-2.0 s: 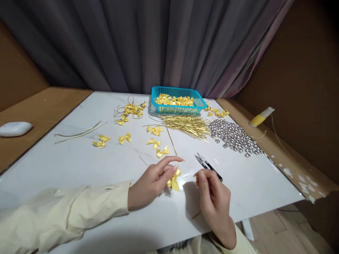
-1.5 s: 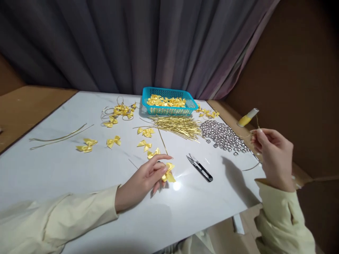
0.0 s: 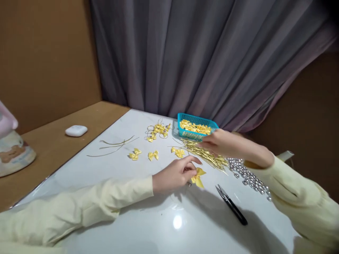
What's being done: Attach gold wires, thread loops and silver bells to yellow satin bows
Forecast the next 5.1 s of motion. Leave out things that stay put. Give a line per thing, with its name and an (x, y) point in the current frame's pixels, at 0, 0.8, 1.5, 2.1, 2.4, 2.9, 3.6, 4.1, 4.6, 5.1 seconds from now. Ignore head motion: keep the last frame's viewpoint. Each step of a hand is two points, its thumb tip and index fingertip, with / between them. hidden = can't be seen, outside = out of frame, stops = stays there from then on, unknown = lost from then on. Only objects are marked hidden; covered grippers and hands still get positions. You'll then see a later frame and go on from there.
yellow satin bow: (198, 178) (137, 162) stops
thin gold thread: hidden (178, 197) (178, 197) (178, 197) (167, 189) (166, 195) (195, 206) (204, 208) hidden hidden
left hand: (196, 171)/(202, 166) (145, 214)/(133, 232) (167, 207)/(179, 187) (159, 190)/(172, 172) (152, 189)/(168, 168) (150, 191)/(166, 185) (150, 189)/(167, 183) (150, 188)/(170, 183) (152, 188)/(170, 178) (159, 186)/(169, 184)
right hand: (199, 143)/(209, 152) (233, 164)/(234, 173) (199, 186)/(203, 191) (187, 192)/(193, 185) (162, 191)/(170, 184) (168, 192)/(177, 193) (199, 196)/(205, 205) (206, 193)/(214, 206) (168, 186)/(170, 186) (160, 186)/(168, 186)

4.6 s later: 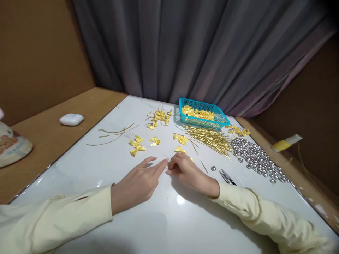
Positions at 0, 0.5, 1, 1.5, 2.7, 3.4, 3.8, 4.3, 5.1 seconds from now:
thin gold thread: hidden hidden hidden hidden (187, 215) (191, 200) (192, 198) (189, 189) (185, 185)
left hand: (154, 175)/(172, 165) (161, 173)/(171, 170) (164, 176)/(170, 174) (163, 176)/(169, 169) (179, 241)/(195, 211) (176, 216)/(187, 198) (172, 193)/(179, 178) (167, 178)/(174, 166) (168, 178)/(172, 168)
right hand: (170, 172)/(172, 173) (162, 173)/(170, 173) (177, 181)/(177, 174) (191, 154)/(190, 154) (198, 243)/(195, 194) (210, 221)/(205, 189) (232, 242)/(223, 212) (229, 245)/(214, 216) (217, 233)/(205, 208)

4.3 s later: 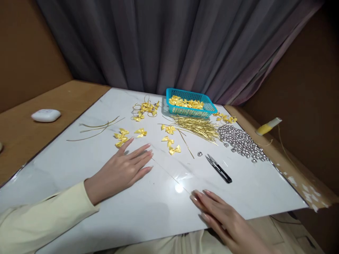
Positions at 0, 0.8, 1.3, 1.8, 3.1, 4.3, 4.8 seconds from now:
thin gold thread: (172, 176) (168, 172) (171, 175) (182, 178) (221, 166) (221, 168) (213, 165)
left hand: (149, 167)/(157, 156) (150, 167)/(155, 158) (152, 171)/(156, 154) (191, 216)/(202, 191) (225, 165)/(222, 180) (219, 165)/(220, 176) (218, 162)/(214, 175)
right hand: (207, 219)/(193, 196) (197, 211)/(186, 190) (201, 224)/(195, 199) (212, 219)/(203, 203) (229, 172)/(222, 165) (234, 168)/(227, 170) (216, 166)/(208, 163)

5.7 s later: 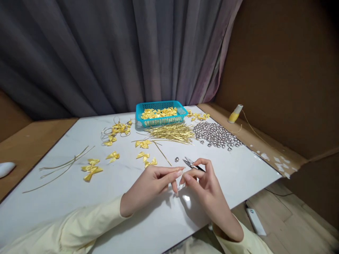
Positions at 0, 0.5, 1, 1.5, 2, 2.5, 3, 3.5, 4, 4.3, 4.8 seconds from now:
left hand: (181, 173)/(178, 194) (181, 183)/(183, 188) (182, 181)/(179, 192) (180, 175)/(183, 185) (179, 172)/(182, 179) (179, 174)/(182, 182) (178, 172)/(179, 180) (176, 175)/(177, 186) (172, 183)/(180, 178) (174, 184)/(179, 182) (174, 182)/(178, 185)
right hand: (188, 175)/(193, 168) (187, 179)/(189, 171) (188, 173)/(185, 169) (184, 178)/(181, 183) (184, 178)/(178, 171) (183, 179)/(184, 190) (183, 178)/(178, 173) (180, 175)/(175, 179) (179, 173)/(181, 178) (180, 177)/(196, 189) (181, 179)/(199, 195)

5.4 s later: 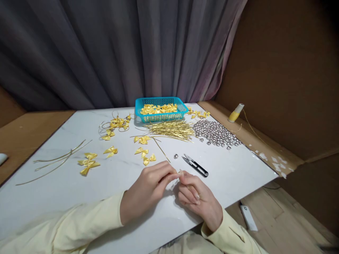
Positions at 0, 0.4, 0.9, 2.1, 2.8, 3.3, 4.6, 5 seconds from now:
left hand: (176, 173)/(177, 185) (180, 174)/(176, 184) (182, 175)/(176, 186) (179, 170)/(174, 183) (177, 166)/(180, 174) (179, 176)/(182, 188) (182, 167)/(181, 180) (181, 168)/(182, 179)
right hand: (179, 177)/(184, 183) (178, 176)/(179, 181) (178, 173)/(179, 183) (180, 174)/(184, 181) (180, 176)/(180, 188) (184, 179)/(183, 185) (179, 173)/(183, 173) (180, 174)/(184, 171)

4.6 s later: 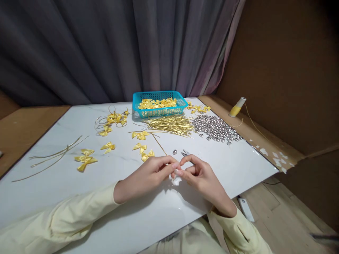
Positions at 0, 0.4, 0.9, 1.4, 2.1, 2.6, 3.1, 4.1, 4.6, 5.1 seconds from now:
left hand: (179, 163)/(179, 177) (179, 165)/(180, 176) (179, 164)/(177, 173) (178, 162)/(176, 173) (178, 161)/(177, 171) (177, 163)/(177, 171) (176, 163)/(177, 170) (175, 161)/(177, 168) (175, 172)/(177, 175) (173, 176)/(178, 173)
right hand: (177, 170)/(181, 169) (177, 171)/(181, 167) (177, 172)/(183, 171) (178, 171)/(183, 171) (179, 170)/(179, 175) (179, 170)/(178, 177) (179, 170)/(174, 168) (179, 170)/(177, 162) (181, 169)/(176, 170) (179, 166)/(179, 170)

